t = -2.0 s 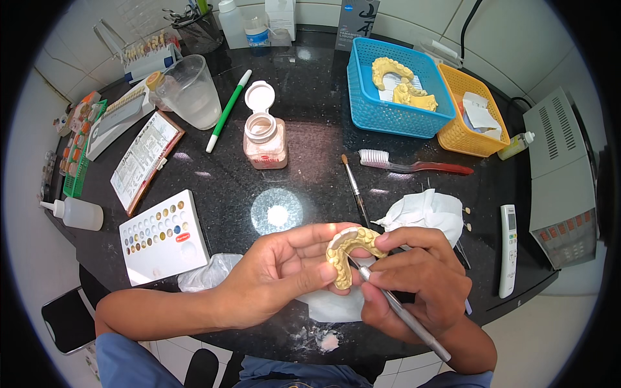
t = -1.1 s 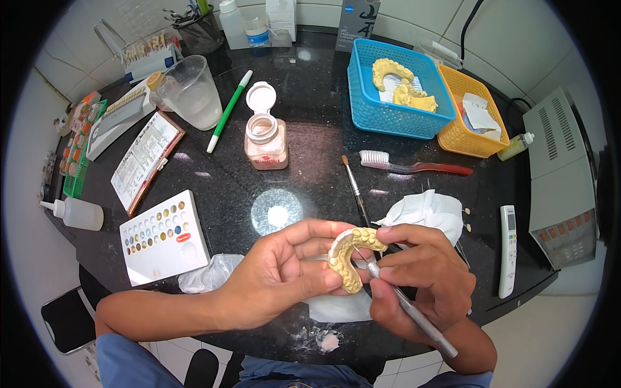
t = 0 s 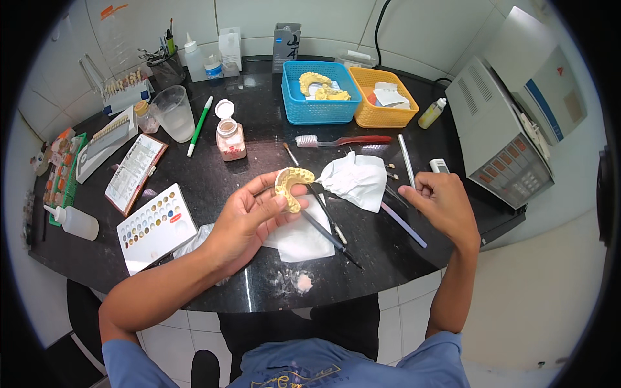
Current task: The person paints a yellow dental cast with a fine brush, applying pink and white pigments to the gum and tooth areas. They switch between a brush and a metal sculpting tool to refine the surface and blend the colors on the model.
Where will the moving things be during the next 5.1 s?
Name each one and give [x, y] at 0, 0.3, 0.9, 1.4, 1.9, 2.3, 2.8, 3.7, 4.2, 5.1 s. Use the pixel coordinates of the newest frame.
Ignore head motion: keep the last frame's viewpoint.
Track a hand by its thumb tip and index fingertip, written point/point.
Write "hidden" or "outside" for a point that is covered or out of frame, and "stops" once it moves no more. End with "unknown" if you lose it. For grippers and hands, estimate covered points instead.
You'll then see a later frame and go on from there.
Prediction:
yellow dental cast with porcelain teeth: [290, 184] [289, 183] [273, 176] [277, 173] [280, 179] [286, 184] stops
metal sculpting knife: [408, 169] [367, 206] [328, 181] stops
black fine brush with white end: [317, 197] [317, 197] [317, 197] [336, 195] [366, 217] [379, 233] [379, 223] [382, 222] [380, 232] [383, 217]
left hand: [287, 194]/[291, 177] [285, 193]/[291, 174] [274, 186]/[279, 169] [273, 183]/[280, 170] [272, 187]/[285, 176] [282, 194]/[290, 177] [281, 195]/[290, 178] [281, 196]/[290, 177] [285, 195]/[291, 175] [280, 191]/[292, 179]
right hand: [406, 191]/[425, 202] [372, 229]/[396, 233] [316, 195]/[321, 186] [312, 176]/[315, 158] [329, 200]/[327, 177] [331, 211]/[334, 199] [329, 207]/[329, 196] [334, 213]/[334, 203] [325, 226]/[323, 218] [332, 207]/[330, 194]

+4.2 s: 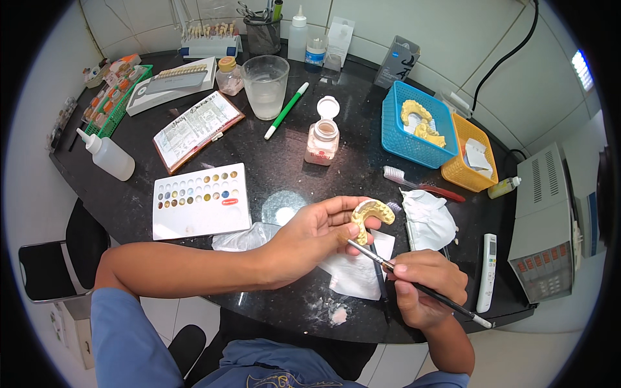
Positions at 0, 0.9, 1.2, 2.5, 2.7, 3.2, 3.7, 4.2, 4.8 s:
black fine brush with white end: [419, 285] [430, 271] [427, 270] [431, 267] [432, 268] [437, 273] [411, 294] [424, 275] [430, 271]
right hand: [392, 276]/[396, 269] [404, 258]/[410, 247] [400, 255]/[406, 245] [404, 254]/[409, 243] [404, 254]/[410, 243] [405, 261]/[410, 253] [384, 282]/[387, 273] [400, 257]/[406, 249] [405, 254]/[411, 245]

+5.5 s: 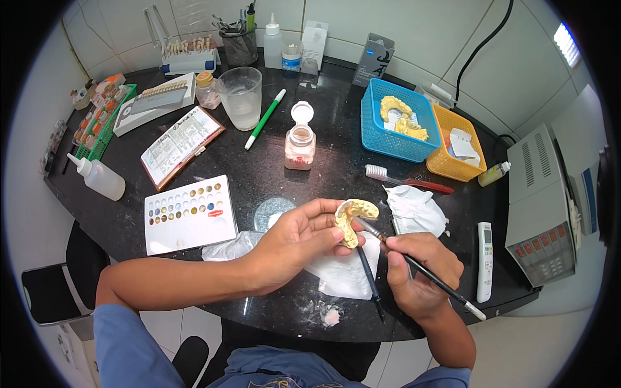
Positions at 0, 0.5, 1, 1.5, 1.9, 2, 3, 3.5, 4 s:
black fine brush with white end: [421, 269] [422, 268] [419, 268] [423, 268] [419, 272] [421, 274] [398, 248] [396, 247] [400, 241]
left hand: [344, 230]/[351, 209] [344, 232]/[351, 209] [346, 230]/[352, 209] [345, 229]/[352, 210] [344, 228]/[350, 210] [344, 227]/[350, 209] [345, 241]/[349, 206] [348, 250]/[348, 200] [343, 237]/[338, 203]
right hand: [390, 252]/[394, 242] [391, 254]/[395, 245] [390, 254]/[392, 243] [391, 254]/[395, 246] [386, 251]/[394, 243] [394, 250]/[398, 243] [362, 256]/[375, 234] [364, 254]/[372, 230] [372, 245]/[371, 218]

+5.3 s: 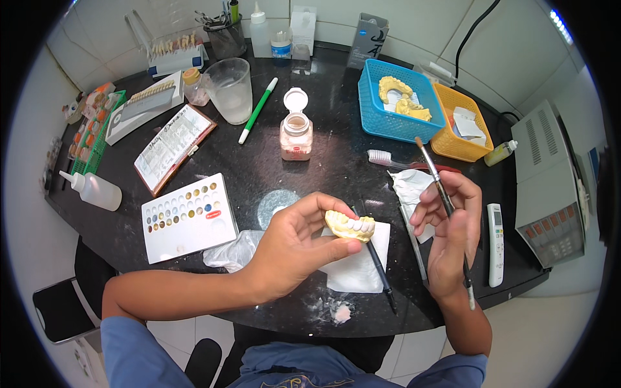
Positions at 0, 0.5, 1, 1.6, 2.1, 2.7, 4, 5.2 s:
yellow dental cast with porcelain teeth: [349, 227] [353, 226] [354, 227] [349, 226] [349, 224] [350, 226] [325, 306] [336, 302]
black fine brush with white end: [453, 219] [451, 215] [444, 225] [448, 233] [425, 297] [452, 229] [380, 237] [380, 237]
left hand: [357, 248]/[351, 216] [357, 246]/[358, 204] [357, 245]/[357, 205] [356, 246]/[356, 206] [358, 242]/[356, 208] [360, 245]/[353, 212] [321, 325]/[323, 294] [309, 303]/[344, 289]
right hand: [467, 210]/[439, 181] [457, 213]/[451, 206] [441, 221]/[441, 216] [445, 238]/[448, 226] [396, 292]/[399, 283] [455, 209]/[468, 159] [345, 316]/[346, 283] [364, 297]/[361, 281]

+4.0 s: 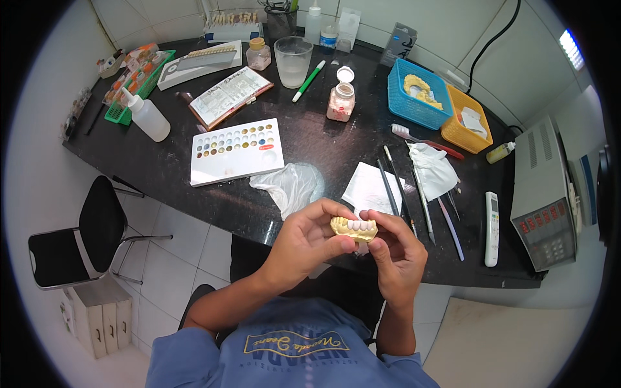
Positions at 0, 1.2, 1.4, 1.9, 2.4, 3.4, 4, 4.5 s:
yellow dental cast with porcelain teeth: [353, 229] [362, 227] [359, 220] [354, 223] [358, 228] [364, 221] [360, 199] [359, 202]
left hand: [350, 243]/[352, 218] [345, 216]/[369, 218] [349, 217]/[365, 211] [356, 233]/[361, 209] [348, 234]/[367, 210] [350, 212]/[364, 203] [359, 212]/[349, 178] [362, 217]/[356, 190]
right hand: [369, 240]/[372, 213] [386, 224]/[383, 213] [379, 228]/[378, 214] [372, 234]/[376, 217] [373, 235]/[377, 218] [386, 213]/[382, 201] [372, 219]/[382, 195] [376, 215]/[384, 193]

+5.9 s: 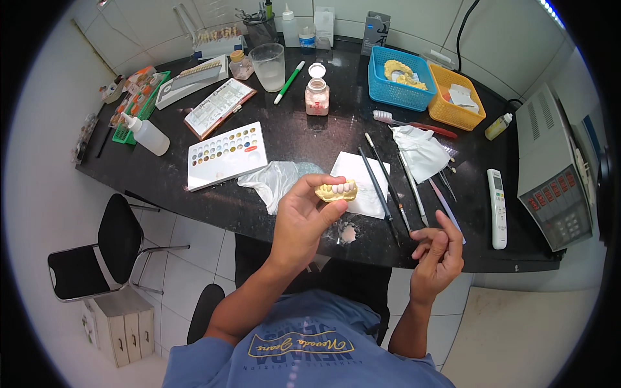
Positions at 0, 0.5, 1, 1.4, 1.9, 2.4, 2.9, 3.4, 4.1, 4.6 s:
yellow dental cast with porcelain teeth: [337, 191] [335, 193] [339, 197] [340, 203] [334, 201] [335, 208] [335, 222] [338, 223] [340, 212] [335, 215]
metal sculpting knife: [413, 189] [413, 189] [413, 189] [413, 189] [408, 178] [440, 173] [382, 253] [397, 233] [391, 249] [399, 237]
left hand: [345, 203]/[339, 179] [343, 207]/[336, 184] [342, 211]/[339, 186] [341, 218]/[345, 191] [336, 219]/[334, 193] [343, 223]/[340, 196] [347, 238]/[340, 215] [342, 234]/[337, 202] [331, 213]/[339, 191] [332, 220]/[331, 193]
right hand: [435, 230]/[432, 219] [423, 225]/[424, 215] [423, 221]/[429, 237] [435, 189]/[435, 183] [423, 194]/[424, 181] [438, 192]/[444, 175] [369, 251]/[388, 231] [383, 230]/[398, 208] [373, 241]/[385, 222] [381, 233]/[390, 220]

